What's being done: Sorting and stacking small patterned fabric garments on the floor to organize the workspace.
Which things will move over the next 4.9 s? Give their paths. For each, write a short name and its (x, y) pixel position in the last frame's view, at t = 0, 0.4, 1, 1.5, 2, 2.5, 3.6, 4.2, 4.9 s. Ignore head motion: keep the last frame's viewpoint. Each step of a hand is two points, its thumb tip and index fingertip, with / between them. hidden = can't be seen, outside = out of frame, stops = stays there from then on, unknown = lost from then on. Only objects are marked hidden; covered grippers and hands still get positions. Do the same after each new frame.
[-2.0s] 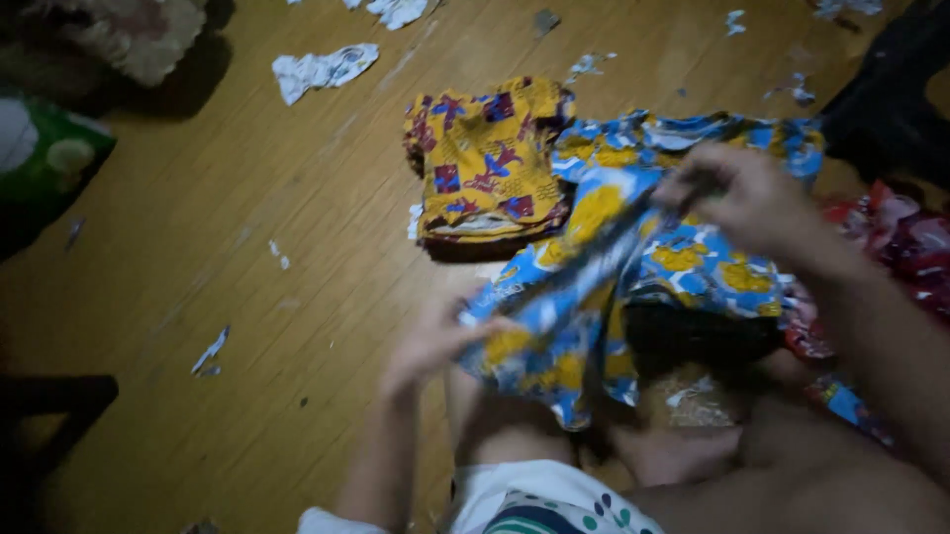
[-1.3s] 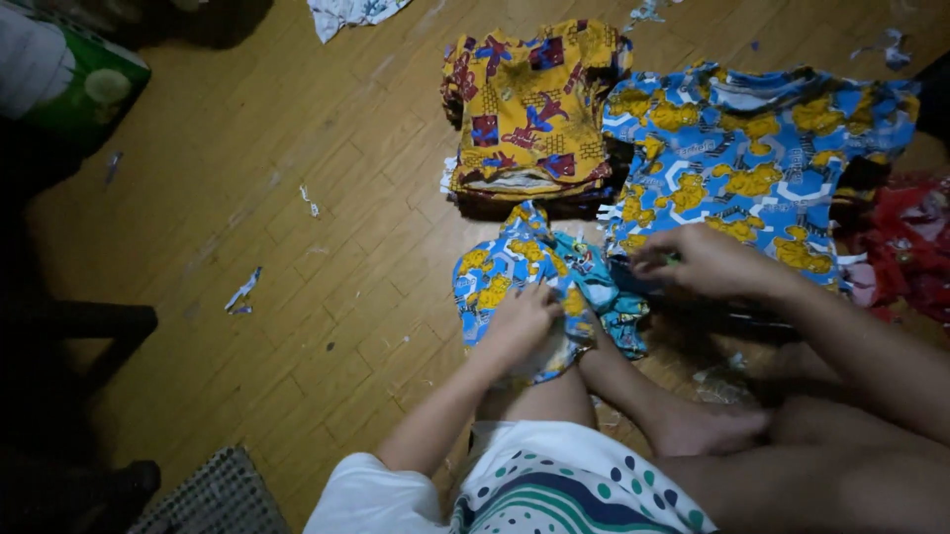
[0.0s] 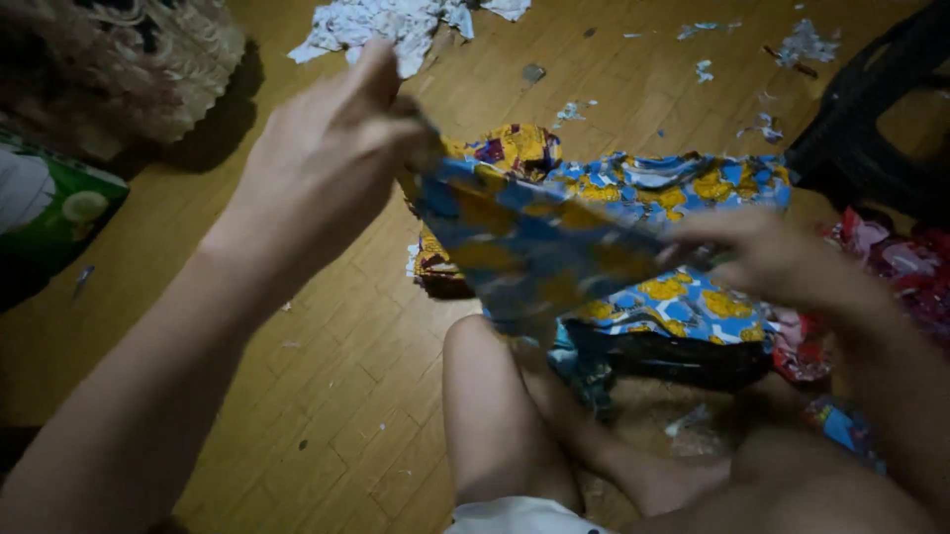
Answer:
blue shirt with yellow cartoon cats: (534, 249) (650, 213) (778, 63) (676, 261) (676, 279) (686, 274) (685, 241) stops
left hand: (415, 132)/(428, 141) (452, 167)/(464, 147) (579, 31)/(579, 4) (583, 319)/(583, 316) (573, 188)/(566, 186) (576, 196)/(568, 185) (544, 250)/(523, 235) (532, 258)/(518, 245) (684, 332)/(685, 298)

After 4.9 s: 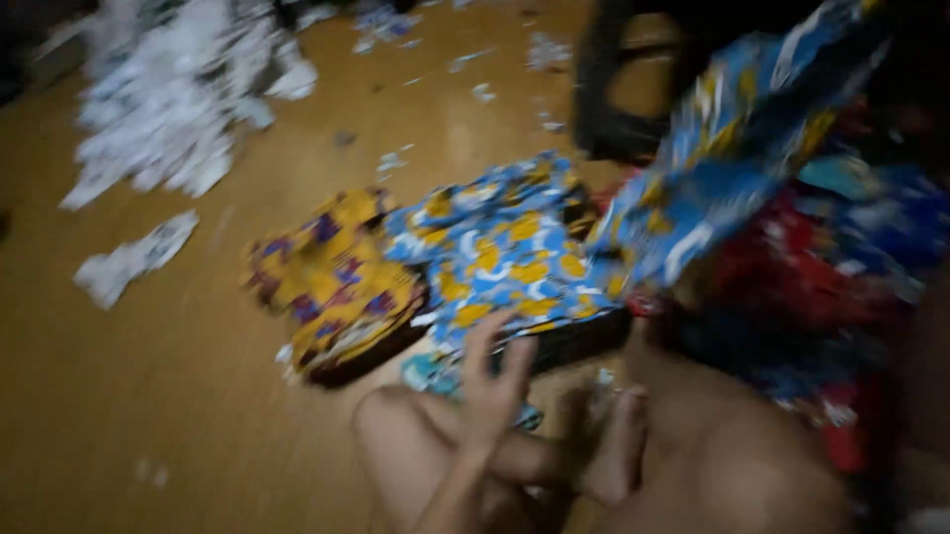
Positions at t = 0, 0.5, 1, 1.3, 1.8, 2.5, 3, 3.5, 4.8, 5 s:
blue shirt with yellow cartoon cats: hidden (444, 383) (434, 381) (446, 355) (446, 368) (429, 418) (406, 377) (422, 375) (431, 410) (456, 461)
small thread snips with green handle: hidden hidden hidden (483, 260) (475, 301) (478, 297) (458, 298) (444, 324) hidden hidden
left hand: (526, 346)/(516, 315) (376, 375)/(339, 356) (414, 392)/(376, 361) (400, 395)/(404, 375) (438, 366)/(405, 352) (406, 364)/(396, 352) (405, 349)/(384, 346) (422, 350)/(398, 342) (342, 527)/(337, 516) (415, 458)/(390, 486)

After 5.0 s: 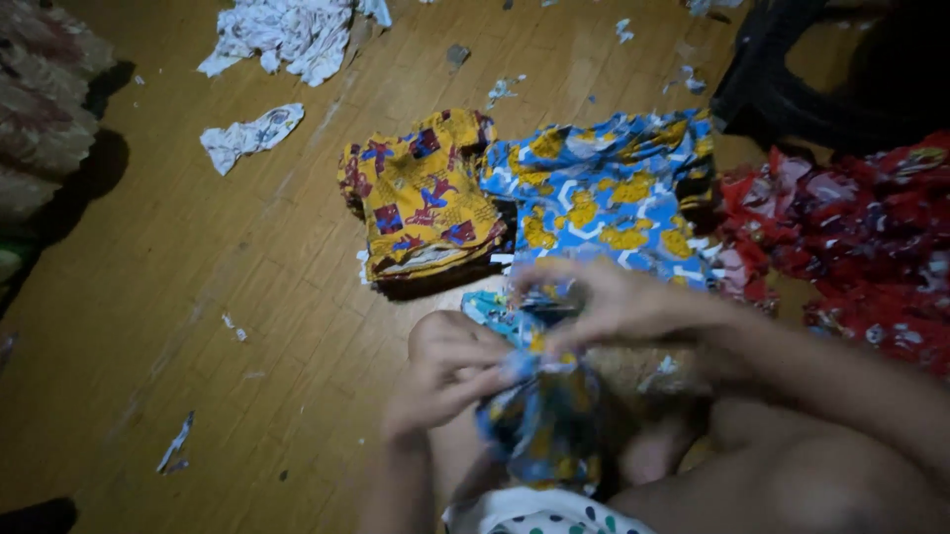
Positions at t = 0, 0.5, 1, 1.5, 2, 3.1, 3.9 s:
blue shirt with yellow cartoon cats: (537, 400) (528, 338) (536, 321) (549, 328) (525, 311) (520, 320) (484, 343)
small thread snips with green handle: hidden (554, 279) (606, 248) (603, 240) (577, 273) (561, 284) (593, 197)
left hand: (503, 386)/(469, 404) (513, 324)/(504, 320) (503, 320)/(507, 322) (533, 296)/(516, 283) (545, 293)/(512, 276) (526, 297)/(505, 287) (424, 349)/(417, 318)
right hand: (542, 352)/(520, 283) (539, 316)/(530, 294) (571, 267)/(588, 292) (568, 261)/(572, 217) (578, 300)/(560, 266) (568, 301)/(552, 276) (560, 236)/(572, 233)

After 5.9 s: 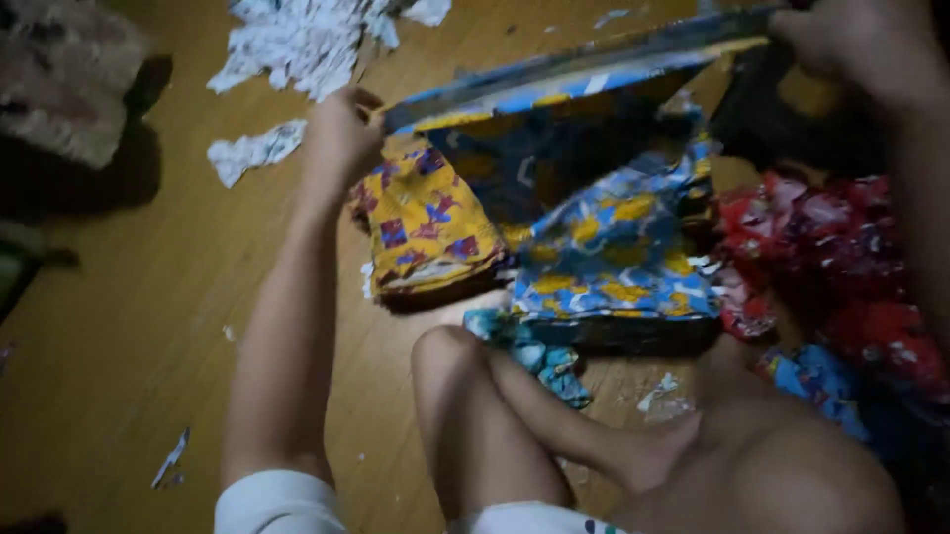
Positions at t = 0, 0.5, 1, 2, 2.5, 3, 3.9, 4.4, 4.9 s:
blue shirt with yellow cartoon cats: (579, 148) (629, 140) (620, 236) (628, 240) (627, 235) (629, 240) (646, 242) (650, 239) (635, 237)
small thread snips with green handle: hidden hidden (793, 169) (761, 191) (746, 200) hidden hidden hidden (728, 215)
left hand: (377, 115)/(375, 101) (479, 181)/(490, 158) (504, 197)/(512, 190) (540, 207)/(530, 219) (508, 155)/(514, 169) (509, 172)/(507, 184) (665, 148)/(656, 159) (660, 153)/(648, 168) (546, 181)/(544, 169)
right hand: (847, 5)/(868, 25) (825, 123)/(824, 109) (761, 178)/(752, 178) (686, 186)/(696, 193) (710, 161)/(727, 163) (741, 158)/(740, 174) (717, 187)/(726, 183) (691, 179)/(692, 188) (708, 158)/(722, 164)

